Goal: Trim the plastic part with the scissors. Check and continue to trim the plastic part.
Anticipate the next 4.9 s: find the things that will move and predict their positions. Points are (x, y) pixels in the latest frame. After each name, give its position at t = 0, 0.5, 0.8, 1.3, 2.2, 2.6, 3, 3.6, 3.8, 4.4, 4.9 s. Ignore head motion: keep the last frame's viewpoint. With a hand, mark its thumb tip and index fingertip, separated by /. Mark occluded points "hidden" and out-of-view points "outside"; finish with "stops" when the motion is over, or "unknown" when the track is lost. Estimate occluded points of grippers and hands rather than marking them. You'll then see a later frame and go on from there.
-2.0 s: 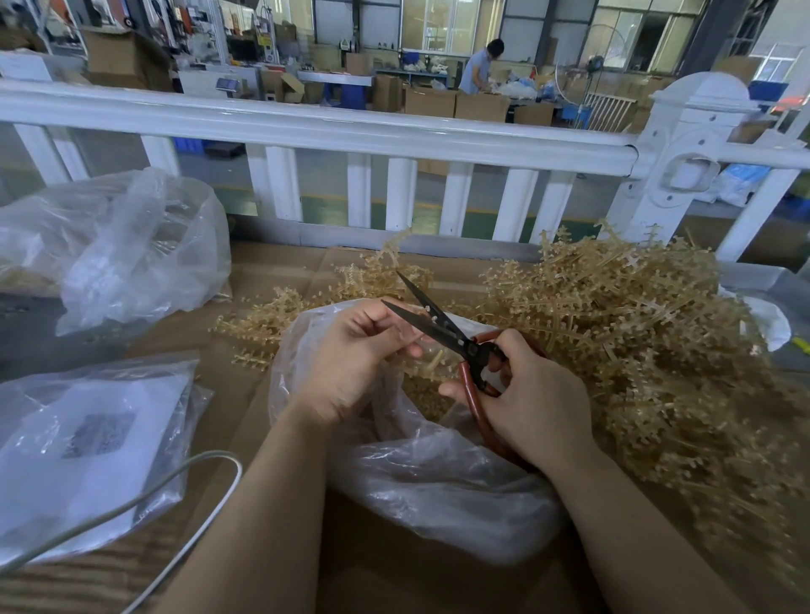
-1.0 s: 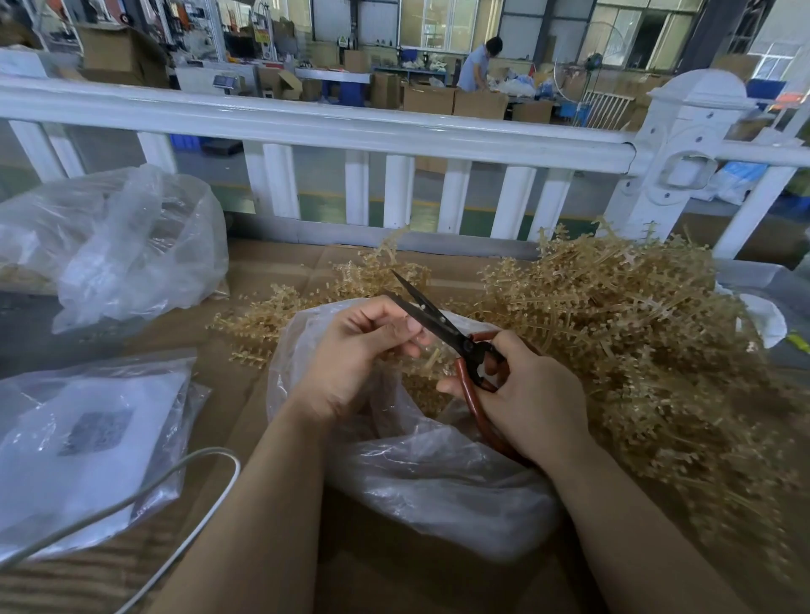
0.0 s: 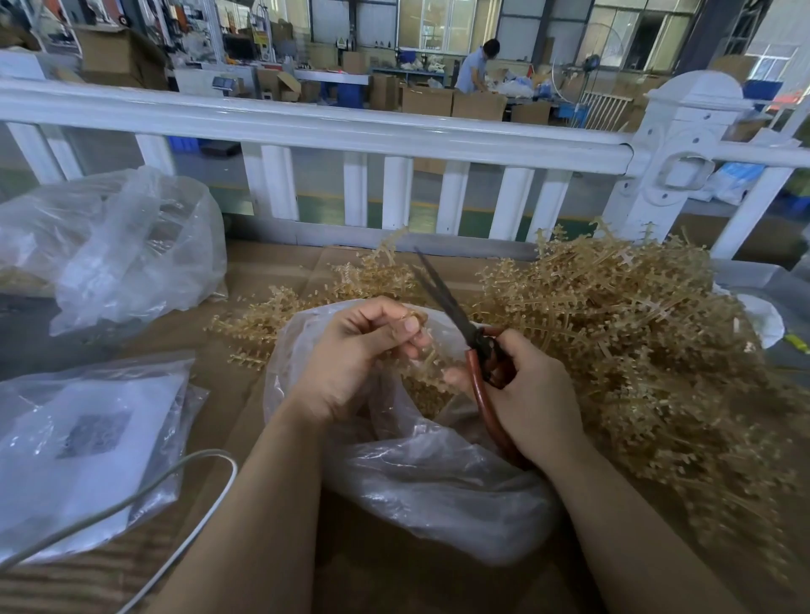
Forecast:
red-handled scissors: (478, 343) (486, 327) (539, 308) (524, 308) (502, 319) (487, 323) (486, 319) (460, 342) stops
small golden plastic sprig: (427, 344) (442, 322) (464, 314) (445, 322) (416, 312) (420, 299) (422, 311) (367, 281) (366, 281) (376, 283) (375, 286)
left hand: (420, 327)/(421, 331) (434, 326)/(435, 301) (447, 333)/(449, 330) (453, 349)/(454, 322) (428, 314)/(427, 316) (447, 323)/(446, 330) (450, 346)/(449, 344) (402, 306)/(403, 308) (411, 311)/(408, 311) (411, 322)/(414, 318) (414, 320)/(417, 315)
right hand: (447, 377)/(470, 359) (453, 360)/(459, 357) (489, 327)/(475, 343) (480, 331)/(468, 339) (460, 338)/(462, 336) (448, 349)/(452, 349) (452, 350)/(453, 344) (435, 376)/(465, 347) (431, 375)/(466, 348) (439, 364)/(483, 350) (431, 369)/(475, 353)

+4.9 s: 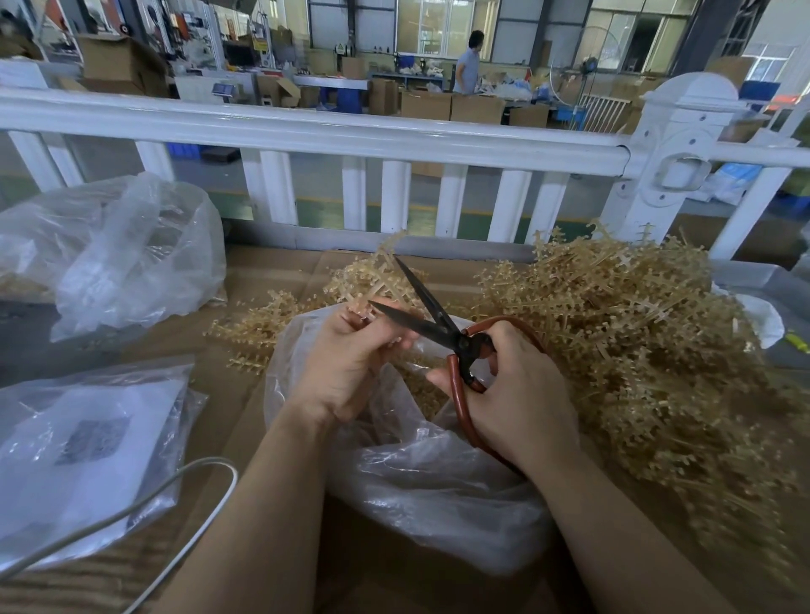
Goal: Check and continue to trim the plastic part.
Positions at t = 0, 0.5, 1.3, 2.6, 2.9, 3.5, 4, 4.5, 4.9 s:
left hand: (412, 324)/(414, 319) (418, 325)/(416, 321) (413, 329)/(413, 323) (411, 328)/(409, 319) (420, 336)/(421, 326) (409, 319)/(409, 316) (414, 330)/(422, 320) (416, 325)/(411, 316) (402, 315)/(404, 307)

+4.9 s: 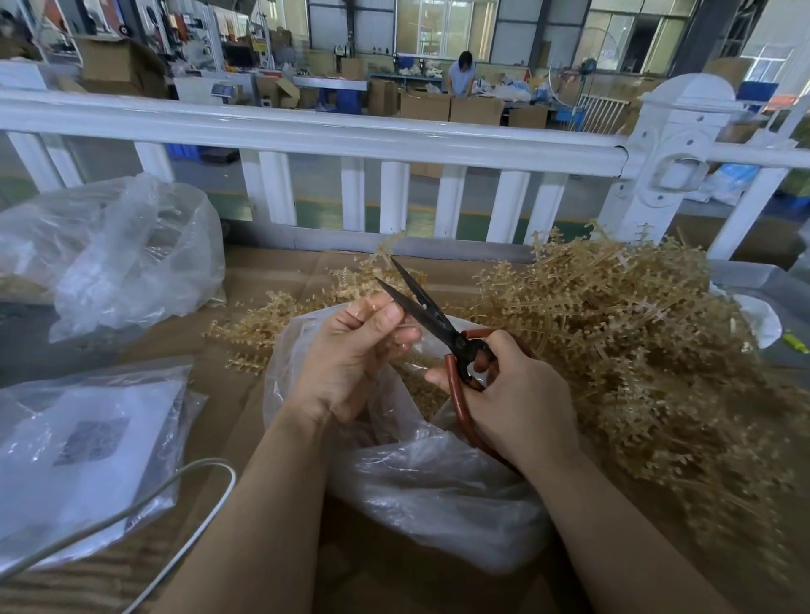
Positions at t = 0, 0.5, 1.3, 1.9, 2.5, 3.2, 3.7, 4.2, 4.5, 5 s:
small golden plastic sprig: (378, 294) (377, 298) (376, 298) (375, 300) (373, 304) (383, 312) (384, 311) (389, 305) (389, 306) (391, 312)
left hand: (401, 314)/(402, 306) (402, 324)/(406, 321) (406, 318)/(413, 322) (403, 318)/(404, 315) (417, 327)/(415, 316) (412, 326)/(417, 326) (413, 325)/(414, 320) (403, 308)/(414, 309) (403, 317)/(405, 313) (413, 321)/(418, 318)
right hand: (430, 376)/(472, 364) (436, 364)/(480, 356) (428, 362)/(489, 362) (434, 357)/(491, 367) (430, 368)/(479, 357) (428, 364)/(483, 365) (440, 364)/(483, 367) (435, 371)/(477, 364) (431, 371)/(476, 363) (432, 368)/(483, 365)

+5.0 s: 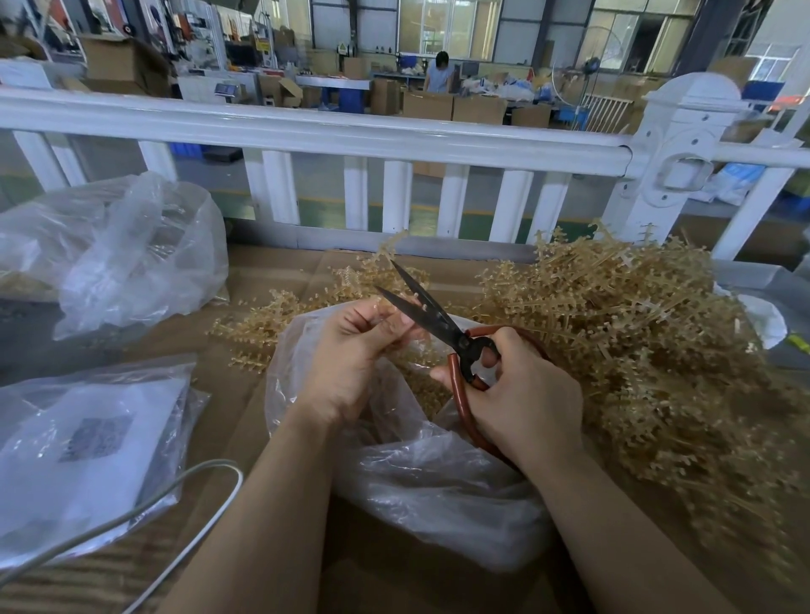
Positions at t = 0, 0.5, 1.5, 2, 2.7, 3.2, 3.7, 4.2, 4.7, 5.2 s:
red-handled scissors: (464, 344) (464, 344) (489, 326) (468, 335) (503, 317) (474, 330) (459, 343) stops
small golden plastic sprig: (394, 311) (397, 307) (409, 309) (424, 320) (445, 310) (408, 280) (408, 276) (410, 276) (411, 276) (412, 283)
left hand: (415, 321)/(421, 318) (415, 319)/(418, 320) (408, 316)/(417, 312) (431, 330)/(440, 324) (434, 351)/(442, 341) (404, 311)/(410, 296) (402, 315)/(405, 290) (411, 323)/(407, 308) (410, 321)/(408, 305) (417, 327)/(408, 321)
right hand: (434, 368)/(485, 365) (434, 370)/(479, 365) (461, 347)/(476, 355) (437, 373)/(449, 344) (463, 347)/(474, 341) (440, 360)/(466, 341) (429, 379)/(469, 352) (428, 381)/(466, 353) (430, 380)/(468, 362) (430, 379)/(474, 357)

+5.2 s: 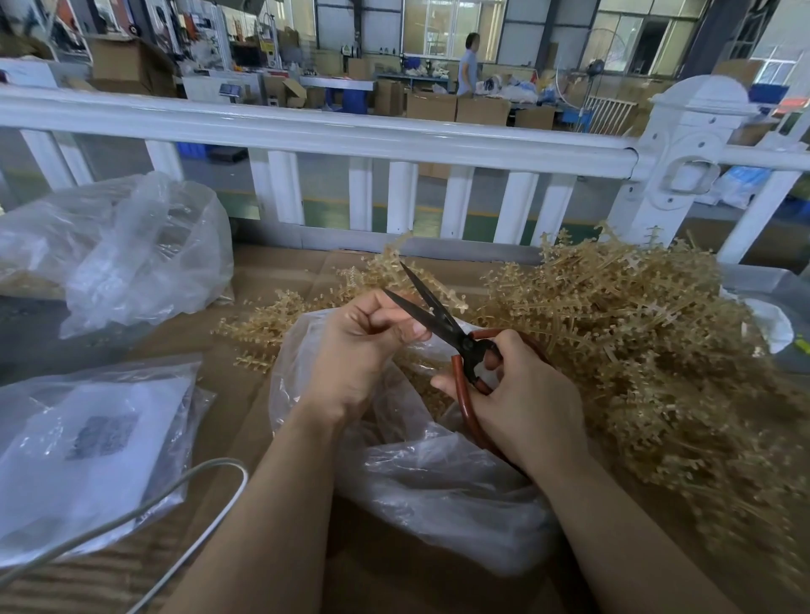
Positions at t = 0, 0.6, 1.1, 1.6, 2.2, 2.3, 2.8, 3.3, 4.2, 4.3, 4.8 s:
red-handled scissors: (467, 346) (466, 346) (461, 349) (462, 350) (458, 352) (451, 355) (466, 346) stops
small golden plastic sprig: (419, 284) (417, 287) (413, 292) (412, 295) (418, 294) (418, 298) (425, 311) stops
left hand: (424, 328)/(414, 321) (414, 318)/(411, 313) (401, 316)/(407, 313) (406, 316)/(411, 312) (424, 337)/(429, 331) (420, 341)/(424, 332) (413, 332)/(414, 330) (413, 333)/(413, 330) (422, 330)/(427, 320) stops
right hand: (437, 380)/(480, 359) (433, 377)/(481, 366) (431, 381)/(469, 357) (435, 379)/(468, 355) (425, 385)/(464, 354) (421, 386)/(459, 353) (432, 377)/(485, 360) (430, 384)/(480, 360) (437, 379)/(486, 365) (435, 380)/(481, 364) (439, 372)/(491, 360)

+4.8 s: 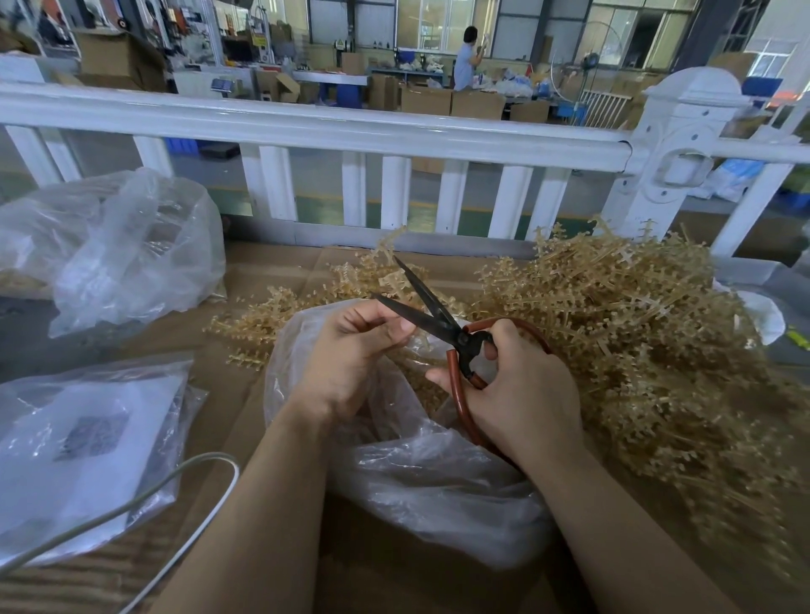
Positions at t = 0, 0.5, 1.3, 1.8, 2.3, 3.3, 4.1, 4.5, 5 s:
small golden plastic sprig: (421, 304) (418, 304) (407, 288) (410, 293) (409, 305) (408, 308) (407, 310) (407, 307) (409, 315)
left hand: (418, 326)/(424, 321) (412, 324)/(419, 324) (380, 292)/(390, 290) (386, 303)/(395, 297) (396, 317)/(405, 315) (397, 315)/(405, 302) (396, 316)/(406, 306) (394, 316)/(401, 309) (404, 323)/(411, 322)
right hand: (433, 368)/(485, 356) (429, 370)/(482, 365) (427, 367)/(487, 368) (431, 377)/(468, 357) (426, 372)/(480, 353) (425, 374)/(473, 358) (425, 379)/(463, 357) (429, 375)/(474, 362) (427, 376)/(473, 359)

